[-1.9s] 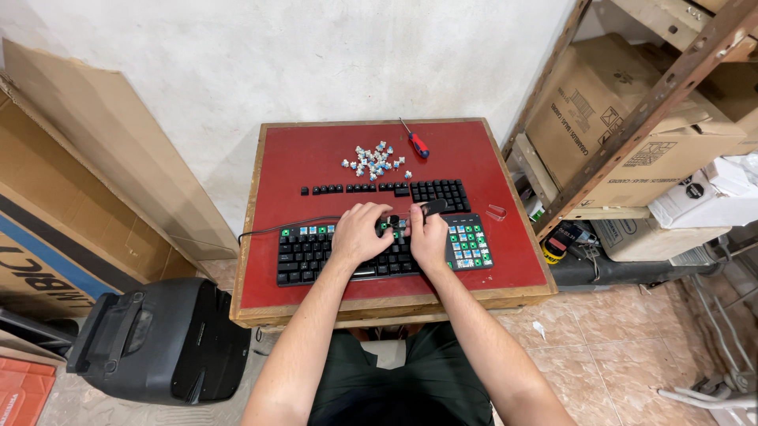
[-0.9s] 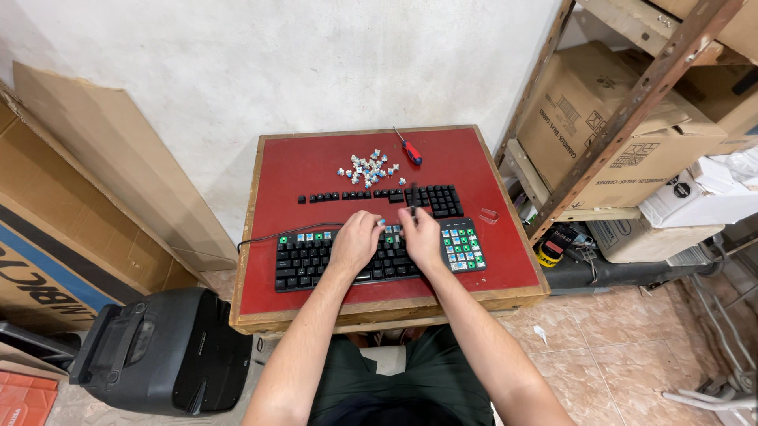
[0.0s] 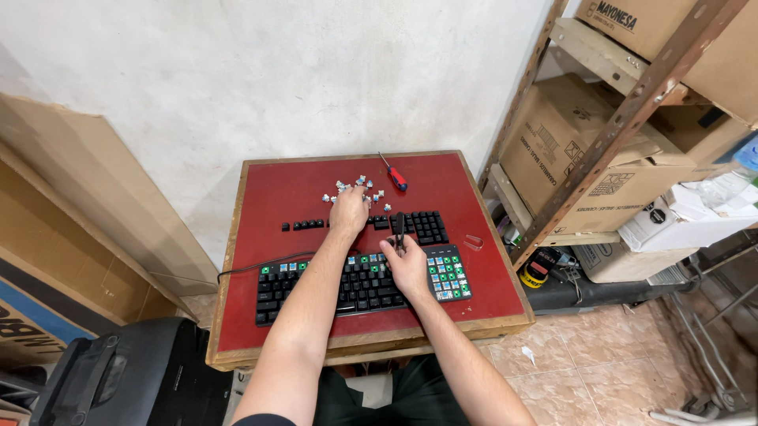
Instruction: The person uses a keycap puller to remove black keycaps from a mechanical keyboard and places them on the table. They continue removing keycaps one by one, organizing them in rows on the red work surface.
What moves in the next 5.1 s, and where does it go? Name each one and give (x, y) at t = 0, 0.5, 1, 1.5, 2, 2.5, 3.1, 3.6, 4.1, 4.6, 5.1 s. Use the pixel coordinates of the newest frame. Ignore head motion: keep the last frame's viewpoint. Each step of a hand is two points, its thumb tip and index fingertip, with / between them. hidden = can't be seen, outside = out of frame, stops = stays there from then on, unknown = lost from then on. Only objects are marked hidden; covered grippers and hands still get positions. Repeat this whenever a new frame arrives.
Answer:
black keycap puller: (399, 228) (397, 230) (411, 221) (416, 225) (415, 225) (414, 226) (396, 220) (373, 253) (373, 249) (401, 231) (396, 229)
black keycap: hidden (388, 242) (368, 233) (367, 229) hidden hidden (368, 228) stops
left hand: (367, 202)/(365, 193) (383, 248)/(385, 239) (372, 241)/(372, 232) (365, 237)/(365, 231) (369, 233)/(368, 231) (368, 232)/(367, 230) (355, 248)/(354, 250) (355, 252)/(354, 254) (356, 252)/(353, 255) (365, 260)/(364, 248) (365, 257)/(362, 248)
right hand: (384, 243)/(387, 242) (383, 251)/(388, 240) (400, 234)/(395, 238) (411, 236)/(409, 240) (410, 238)/(408, 241) (410, 238)/(407, 240) (399, 235)/(393, 230) (365, 261)/(369, 258) (362, 257)/(365, 256) (384, 236)/(380, 239) (388, 241)/(389, 238)

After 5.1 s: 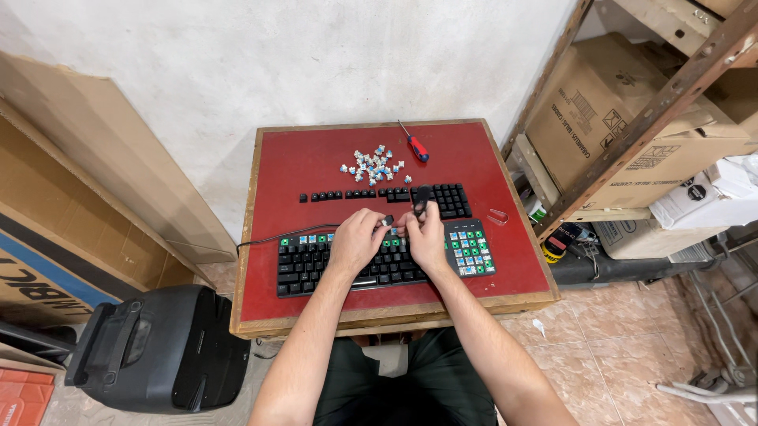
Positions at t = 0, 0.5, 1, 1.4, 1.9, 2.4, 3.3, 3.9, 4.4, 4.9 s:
black keycap puller: (420, 200) (398, 210) (398, 221) (402, 215) (423, 211) (426, 210) (425, 210) (420, 201) (410, 151) (397, 162)
black keycap: (388, 219) hidden hidden hidden (375, 206) (380, 199) stops
white and blue key switch: (384, 222) (383, 221) (382, 220) hidden hidden hidden hidden hidden (393, 167) (388, 169)
left hand: (387, 228)/(384, 218) (386, 227)/(384, 220) (379, 224)/(377, 217) (382, 228)/(389, 216) (377, 211)/(373, 203) (378, 204)/(374, 199) (379, 201)/(376, 196) (357, 225)/(352, 228) (357, 222)/(355, 224) (354, 222)/(354, 220)
right hand: (411, 212)/(412, 210) (387, 219)/(395, 227) (381, 225)/(381, 216) (382, 224)/(389, 216) (403, 213)/(408, 211) (404, 214)/(410, 211) (404, 214)/(409, 211) (400, 207)/(401, 208) (397, 165)/(404, 169) (394, 172)/(391, 170)

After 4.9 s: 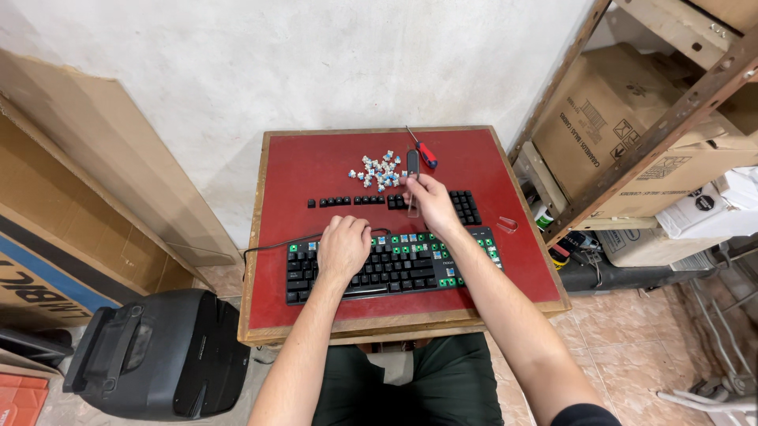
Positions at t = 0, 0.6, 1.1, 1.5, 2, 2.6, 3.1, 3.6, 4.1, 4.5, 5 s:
black keycap puller: (412, 169) (393, 229) (397, 230) (399, 236) (418, 212) (426, 210) (383, 215) (381, 224) (393, 213) (422, 205) (421, 206)
black keycap: hidden hidden hidden hidden (382, 235) (378, 230) hidden hidden hidden (376, 214) (382, 207)
left hand: (367, 229)/(367, 226) (366, 229)/(364, 232) (366, 230)/(364, 232) (367, 230)/(365, 231) (379, 247)/(379, 229) (375, 236)/(374, 226) (372, 238)/(374, 228) (369, 236)/(367, 228) (365, 231)/(371, 220) (378, 220)/(375, 213) (380, 213)/(377, 207)
right hand: (409, 179)/(405, 177) (383, 240)/(384, 234) (386, 238)/(386, 234) (387, 240)/(387, 237) (399, 220)/(399, 215) (404, 216)/(407, 219) (376, 230)/(382, 227) (373, 236)/(373, 225) (383, 226)/(393, 216) (409, 214)/(415, 215) (408, 214)/(414, 215)

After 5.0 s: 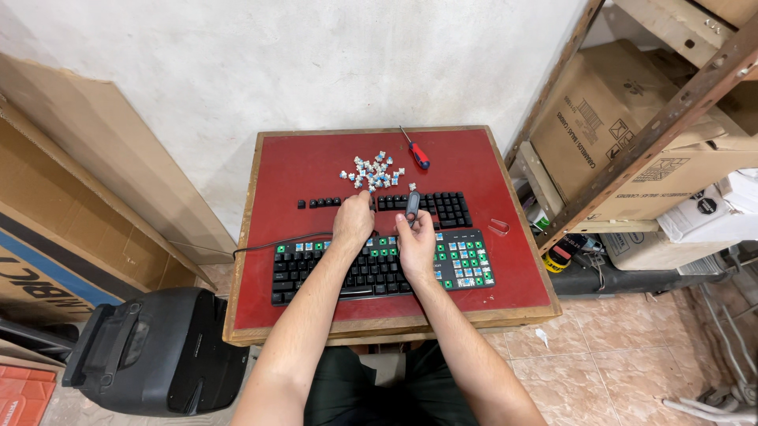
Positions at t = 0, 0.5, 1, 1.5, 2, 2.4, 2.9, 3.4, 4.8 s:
black keycap puller: (412, 207) (413, 207) (395, 208) (414, 166) (388, 174) (373, 210) (369, 221) (359, 232) (373, 226)
left hand: (371, 213)/(369, 207) (372, 211)/(370, 207) (354, 235)/(351, 237) (351, 234)/(350, 236) (351, 234)/(349, 236) (348, 235)/(347, 236) (347, 235)/(346, 235) (347, 235)/(345, 237) (354, 241)/(353, 232)
right hand: (398, 214)/(405, 216) (398, 215)/(405, 216) (383, 217)/(386, 216) (401, 175)/(408, 179) (389, 184)/(387, 187) (373, 219)/(371, 217) (363, 232)/(367, 225) (356, 243)/(359, 235) (358, 234)/(361, 231)

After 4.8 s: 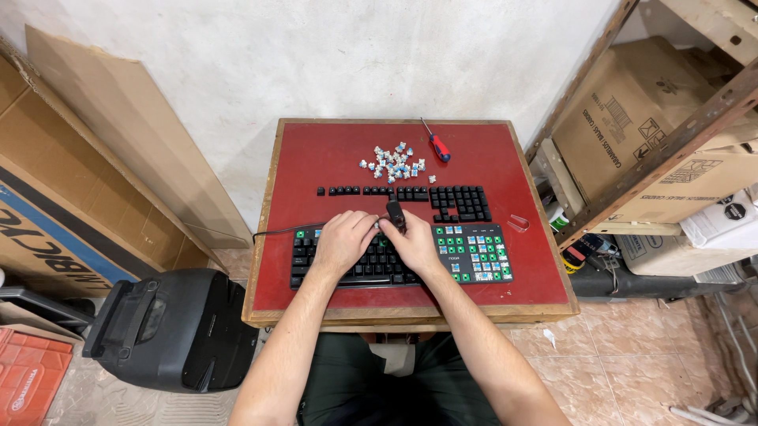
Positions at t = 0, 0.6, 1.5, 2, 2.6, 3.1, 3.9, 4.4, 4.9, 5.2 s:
black keycap puller: (396, 214) (394, 215) (422, 210) (437, 208) (440, 206) (438, 208) (418, 151) (415, 135) (388, 200) (375, 221)
black keycap: hidden hidden (367, 213) (384, 198) stops
white and blue key switch: (377, 224) hidden hidden hidden hidden hidden (398, 163) hidden hidden hidden
left hand: (377, 228)/(376, 219) (377, 226)/(378, 222) (368, 218)/(370, 207) (380, 203)/(377, 196) (383, 203)/(380, 198) (381, 208)/(373, 204) (363, 221)/(358, 225) stops
right hand: (381, 221)/(383, 218) (379, 219)/(390, 234) (402, 208)/(407, 209) (414, 205)/(418, 206) (416, 206)/(421, 205) (412, 208)/(417, 203) (394, 166)/(401, 169) (400, 140)/(404, 150) (375, 209)/(378, 208) (365, 230)/(371, 228)

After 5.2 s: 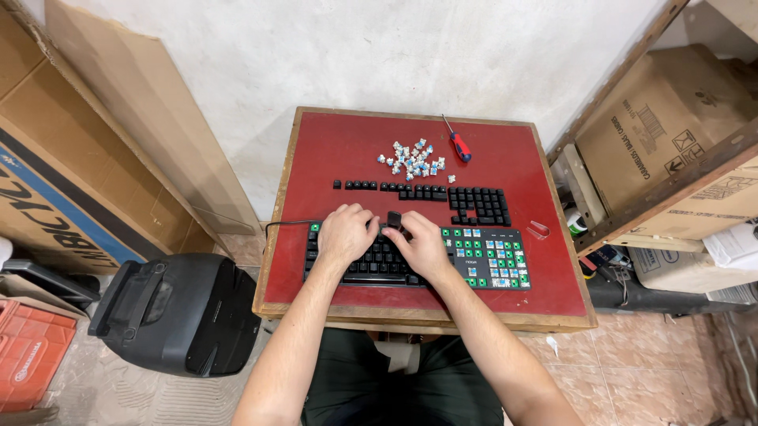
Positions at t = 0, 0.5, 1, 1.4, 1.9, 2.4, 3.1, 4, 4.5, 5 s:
black keycap puller: (394, 220) (433, 202) (435, 200) (399, 214) (449, 199) (446, 196) (442, 199) (448, 198) (448, 195) (409, 211)
black keycap: hidden (402, 225) (393, 222) hidden hidden hidden (413, 198) (395, 195) stops
white and blue key switch: hidden hidden (387, 224) (382, 219) (376, 213) (400, 158) hidden hidden hidden hidden
left hand: (376, 219)/(372, 220) (378, 221)/(375, 217) (388, 230)/(386, 220) (384, 229)/(383, 224) (379, 219)/(374, 214) (401, 166)/(401, 152) (407, 207)/(407, 193) (394, 199)/(391, 193) (393, 200)/(389, 195) (376, 210)/(370, 214)
right hand: (384, 229)/(390, 226) (414, 208)/(417, 207) (417, 204)/(418, 207) (384, 224)/(394, 229) (433, 200)/(428, 199) (421, 200)/(423, 196) (416, 209)/(424, 196) (423, 207)/(428, 197) (434, 200)/(427, 194) (393, 219)/(391, 211)

